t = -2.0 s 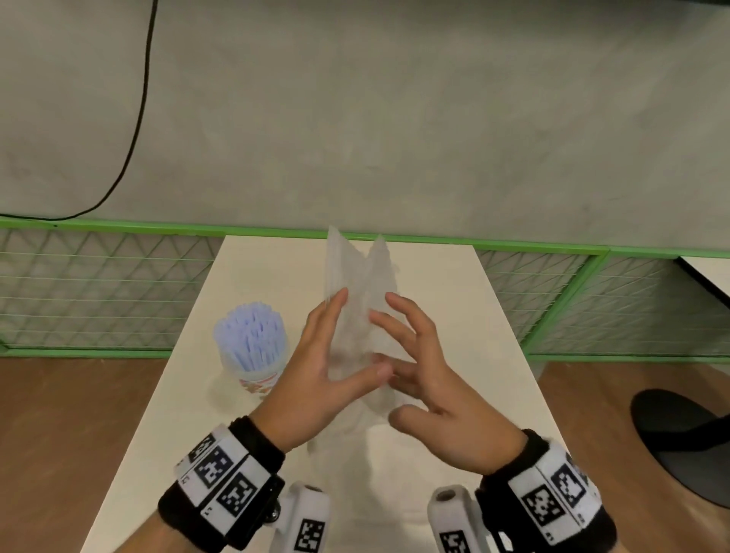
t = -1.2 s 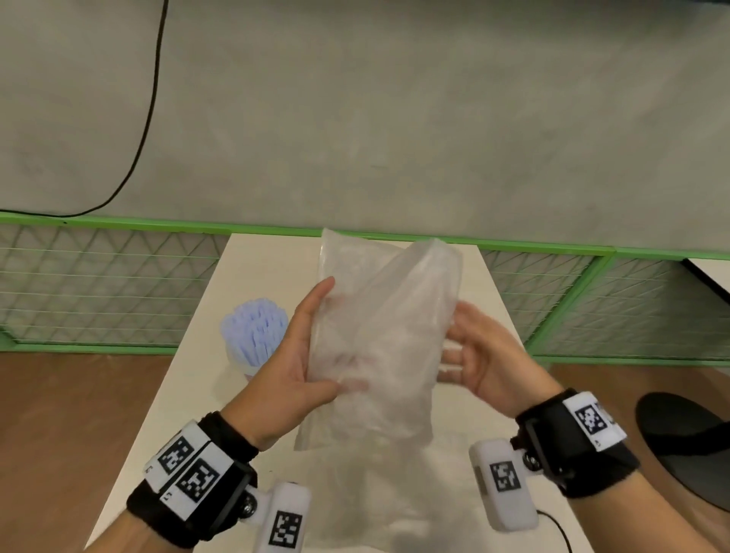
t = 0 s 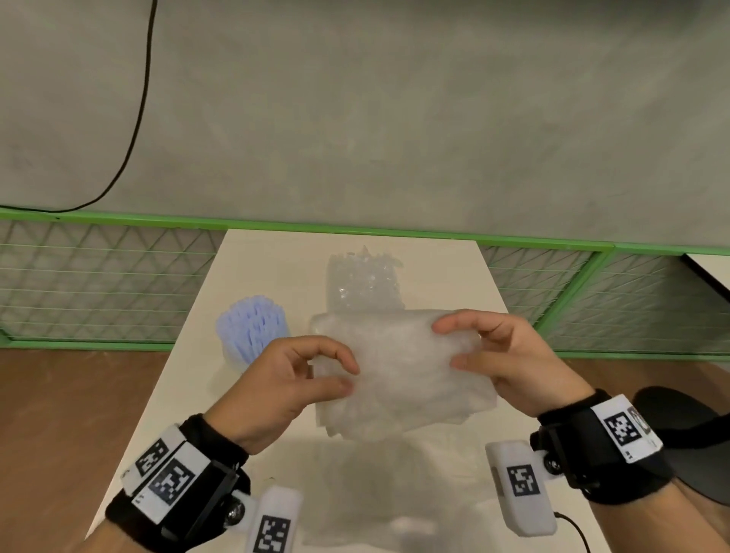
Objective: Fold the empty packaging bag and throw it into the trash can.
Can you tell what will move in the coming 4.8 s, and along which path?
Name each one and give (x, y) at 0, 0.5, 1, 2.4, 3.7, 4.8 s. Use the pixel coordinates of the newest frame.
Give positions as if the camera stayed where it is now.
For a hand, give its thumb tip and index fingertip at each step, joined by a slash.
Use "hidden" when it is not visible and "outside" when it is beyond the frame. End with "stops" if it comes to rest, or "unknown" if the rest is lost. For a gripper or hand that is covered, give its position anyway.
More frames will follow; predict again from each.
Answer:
translucent plastic packaging bag: (399, 371) (393, 353) (411, 328) (399, 384) (262, 435) (286, 373)
translucent plastic packaging bag: (382, 496) (382, 496) (382, 496) (382, 496) (361, 466) (364, 403)
left hand: (353, 391)/(356, 371) (361, 393)/(369, 318) (368, 359)/(321, 278) (379, 405)/(396, 362) (278, 467)/(264, 413) (306, 332)/(329, 342)
right hand: (446, 363)/(437, 335) (439, 364)/(448, 280) (428, 344)/(404, 339) (417, 345)/(425, 346) (371, 441)/(366, 422) (423, 350)/(420, 331)

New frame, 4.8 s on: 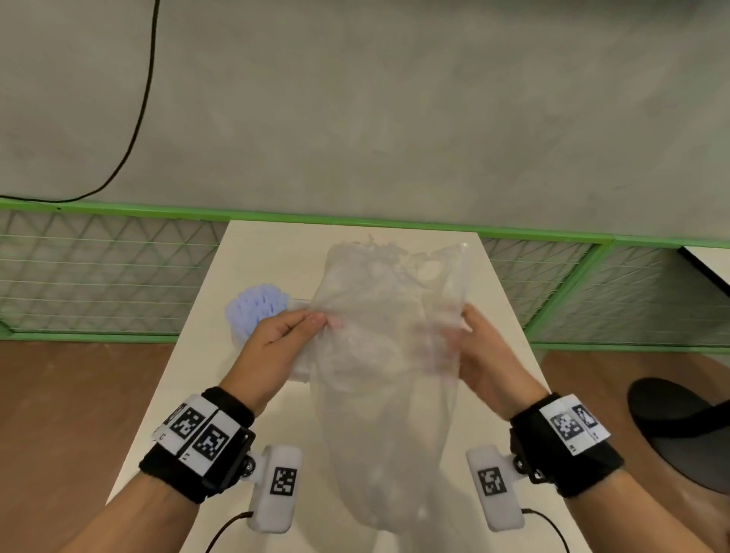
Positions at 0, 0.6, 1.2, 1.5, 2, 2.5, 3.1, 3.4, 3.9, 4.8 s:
translucent plastic packaging bag: (386, 376) (386, 360) (393, 353) (412, 379) (408, 363) (412, 350) (370, 358) (366, 356) (395, 369) (391, 399)
left hand: (319, 317)/(341, 326) (347, 349)/(360, 349) (342, 340)/(352, 329) (314, 332)/(330, 354) (359, 383)/(358, 336) (379, 356)/(385, 333) (384, 356)/(387, 331) (382, 377)/(399, 368) (404, 389)/(410, 345) (399, 375)/(404, 365)
right hand: (434, 333)/(429, 316) (437, 354)/(424, 344) (449, 339)/(441, 318) (474, 306)/(467, 332) (468, 320)/(449, 297) (432, 370)/(451, 272) (394, 383)/(401, 305) (414, 383)/(371, 362) (391, 369)/(388, 338) (381, 372)/(362, 331)

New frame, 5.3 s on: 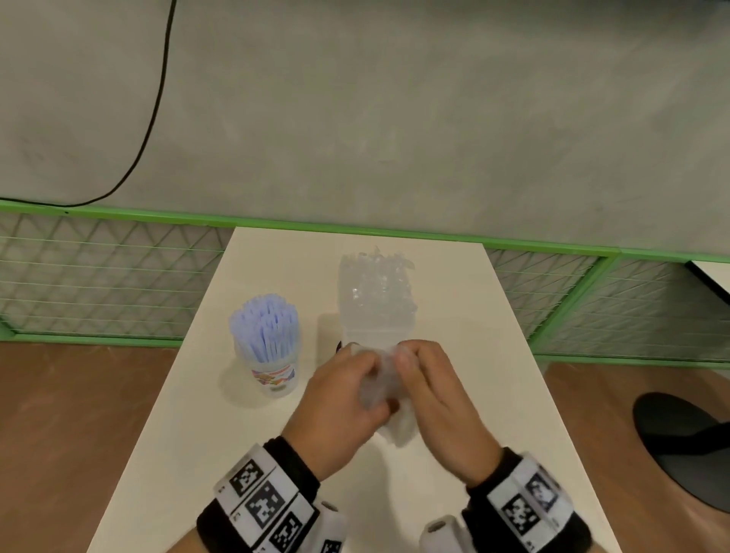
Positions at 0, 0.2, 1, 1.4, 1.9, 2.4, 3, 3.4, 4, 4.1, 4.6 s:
translucent plastic packaging bag: (386, 390) (379, 393) (347, 419) (353, 410) (461, 414) (520, 477) (559, 519) (575, 537) hidden hidden hidden
cup of blue straws: (267, 342) (267, 342) (267, 342) (267, 342) (267, 342) (267, 342) (267, 342) (267, 342) (267, 342) (267, 342) (298, 335)
left hand: (400, 402)/(389, 384) (412, 420)/(405, 381) (351, 416)/(350, 397) (361, 402)/(360, 365) (470, 462)/(474, 382) unknown
right hand: (403, 357)/(388, 361) (385, 363)/(389, 368) (336, 406)/(356, 340) (373, 362)/(330, 367) (474, 430)/(470, 405) unknown

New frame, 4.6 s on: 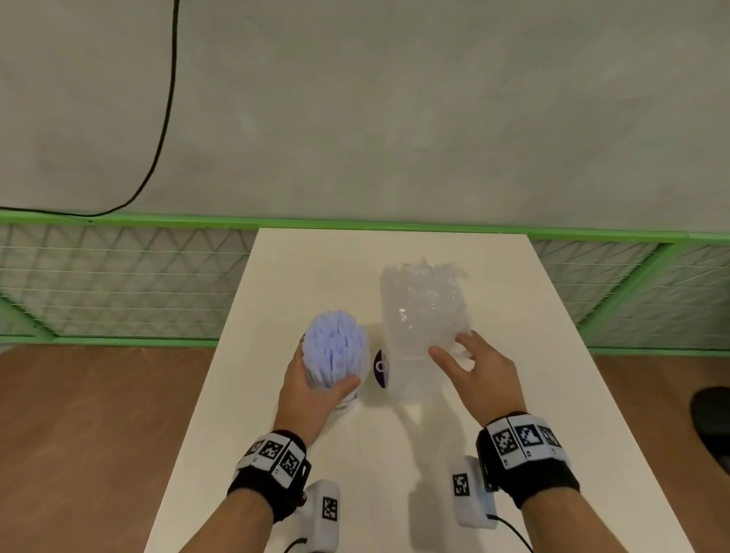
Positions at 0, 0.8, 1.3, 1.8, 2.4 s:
cup of blue straws: (335, 357) (353, 343) (359, 255) (367, 217) (369, 211)
clear container of wrapped straws: (424, 326) (481, 330) (447, 242) (434, 207) (430, 203)
left hand: (359, 380)/(322, 339) (380, 360)/(333, 334) (379, 258)/(342, 242) (382, 218)/(350, 205) (389, 211)/(349, 196)
right hand: (430, 346)/(446, 337) (474, 353)/(519, 319) (445, 248)/(482, 228) (432, 209)/(467, 194) (429, 203)/(462, 188)

